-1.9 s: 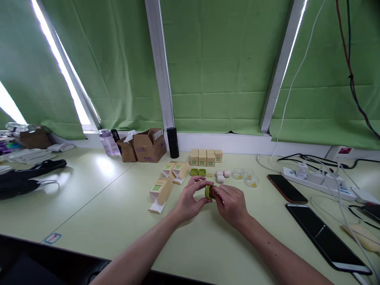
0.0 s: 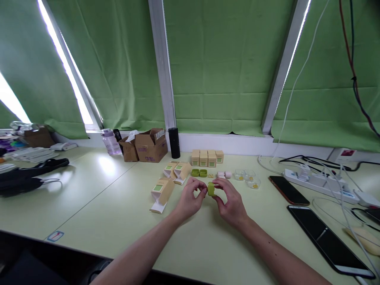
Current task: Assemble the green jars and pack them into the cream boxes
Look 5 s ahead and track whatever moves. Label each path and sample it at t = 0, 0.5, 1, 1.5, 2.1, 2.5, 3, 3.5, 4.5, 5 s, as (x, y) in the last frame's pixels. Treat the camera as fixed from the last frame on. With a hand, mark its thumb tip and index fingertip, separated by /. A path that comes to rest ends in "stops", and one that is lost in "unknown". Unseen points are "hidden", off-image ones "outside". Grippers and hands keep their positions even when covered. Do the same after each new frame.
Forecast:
left hand: (205, 190)/(206, 192) (204, 190)/(205, 192) (204, 190)/(204, 193) (203, 188)/(203, 192) (201, 186)/(201, 190) (200, 187)/(202, 180) (208, 193)/(211, 180) stops

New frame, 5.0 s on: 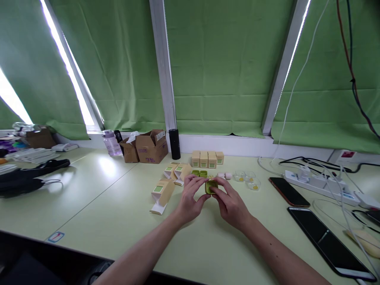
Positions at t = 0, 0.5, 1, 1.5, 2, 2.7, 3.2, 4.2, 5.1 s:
green square jar lid with cord loop: (211, 188) (210, 188) (209, 191) (211, 190) (211, 192) (205, 183) (203, 181) (201, 182) (205, 185)
small white cylindrical insert: hidden hidden hidden hidden hidden (221, 180) (221, 179) (217, 186) (213, 185)
left hand: (208, 193)/(210, 180) (206, 189)/(206, 186) (202, 185)/(203, 191) (204, 196)/(208, 181) (209, 199)/(212, 186) (205, 189)/(203, 176) (201, 185)/(204, 177) (197, 181)/(200, 176) (204, 186)/(204, 179)
right hand: (217, 195)/(208, 188) (217, 195)/(212, 181) (215, 197)/(210, 184) (214, 192)/(210, 184) (217, 187)/(215, 184) (225, 187)/(221, 178) (221, 179)/(222, 177) (218, 189)/(218, 181) (213, 186)/(214, 182)

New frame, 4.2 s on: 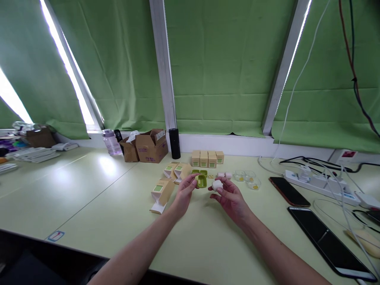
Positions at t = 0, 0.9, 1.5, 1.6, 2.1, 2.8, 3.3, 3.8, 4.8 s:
green square jar lid with cord loop: (201, 181) (205, 184) (207, 187) (207, 187) (208, 187) (205, 182) stops
small white cylindrical insert: (217, 185) (213, 184) (213, 187) (214, 187) (213, 187) (209, 184) (209, 190) (209, 191) (208, 187)
left hand: (197, 181)/(200, 175) (204, 185)/(204, 179) (208, 189)/(206, 181) (209, 190)/(205, 182) (210, 193)/(207, 182) (207, 188)/(207, 177) (210, 192)/(213, 180) (209, 191)/(213, 182) (210, 191)/(211, 178)
right hand: (218, 189)/(218, 181) (213, 186)/(214, 182) (212, 187)/(211, 185) (212, 187)/(211, 186) (212, 186)/(210, 182) (209, 191)/(212, 181) (212, 194)/(207, 185) (212, 194)/(204, 185) (212, 193)/(206, 181)

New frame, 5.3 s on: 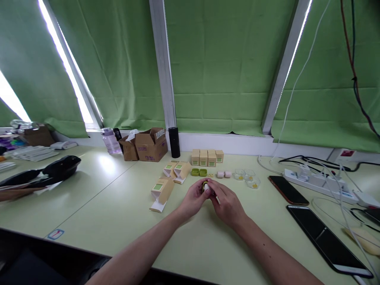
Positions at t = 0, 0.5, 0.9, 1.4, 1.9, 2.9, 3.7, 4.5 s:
green square jar lid with cord loop: (205, 185) (205, 185) (204, 184) (208, 189) (210, 181) (209, 184) (200, 178) (200, 177)
small white cylindrical insert: (207, 187) (206, 187) (206, 185) (209, 184) (215, 179) hidden (205, 181) (204, 181)
clear jar with yellow mark: (253, 182) (253, 182) (253, 182) (253, 182) (253, 182) (253, 182) (252, 183) (229, 185)
left hand: (211, 189)/(213, 181) (211, 190)/(213, 181) (211, 188)/(211, 179) (204, 181)/(210, 179) (203, 187)/(203, 175) (208, 190)/(207, 178) (199, 176)/(203, 184) (198, 176)/(202, 183)
right hand: (212, 192)/(205, 182) (212, 192)/(205, 181) (212, 194)/(206, 179) (213, 191)/(212, 180) (215, 183)/(218, 178) (218, 181)/(214, 187) (227, 186)/(225, 183) (230, 187)/(226, 179)

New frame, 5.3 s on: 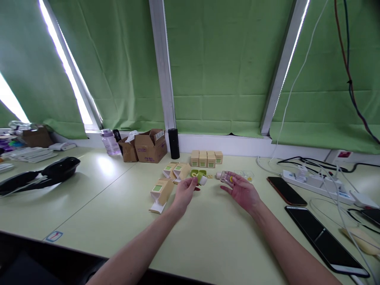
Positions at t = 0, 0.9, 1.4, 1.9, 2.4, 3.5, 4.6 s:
green square jar lid with cord loop: (198, 177) (195, 175) (195, 175) (197, 176) (201, 181) (207, 185) (210, 182)
clear jar with yellow mark: (227, 180) (214, 183) (213, 186) (210, 190) stops
left hand: (197, 176)/(202, 183) (194, 175)/(199, 179) (192, 175)/(197, 178) (196, 176)/(198, 180) (201, 179)/(201, 184) (208, 185)/(208, 186) (209, 193)/(205, 178)
right hand: (232, 176)/(224, 173) (217, 184)/(215, 172) (210, 196)/(212, 177) (213, 193)/(213, 180) (212, 193)/(213, 180) (208, 195)/(209, 182) (212, 189)/(214, 179)

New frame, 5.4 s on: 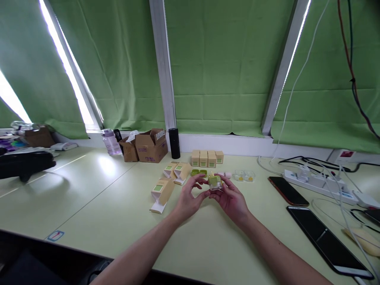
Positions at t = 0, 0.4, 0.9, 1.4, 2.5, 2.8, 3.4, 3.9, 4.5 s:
green square jar lid with cord loop: (213, 181) (217, 181) (211, 185) (208, 186) (207, 192) (206, 192) (206, 191) (206, 191) hidden
clear jar with yellow mark: (215, 184) (218, 184) (216, 188) (213, 187) (207, 198) (206, 198) (206, 198) (206, 198) hidden
open cream box with green label: (162, 191) (162, 191) (162, 191) (162, 191) (162, 191) (162, 191) (162, 195) (172, 185) (213, 174)
left hand: (209, 191)/(205, 176) (205, 189)/(205, 179) (210, 192)/(206, 177) (209, 194)/(208, 181) (205, 199)/(209, 189) (205, 201)/(207, 187) (169, 184)/(166, 172) (173, 189)/(172, 175) (207, 188)/(211, 175)
right hand: (222, 182)/(217, 176) (224, 183)/(220, 177) (217, 190)/(220, 175) (214, 194)/(218, 176) (220, 187)/(222, 177) (220, 187)/(222, 177) (221, 186)/(222, 176) (219, 186)/(221, 176) (211, 186)/(212, 179)

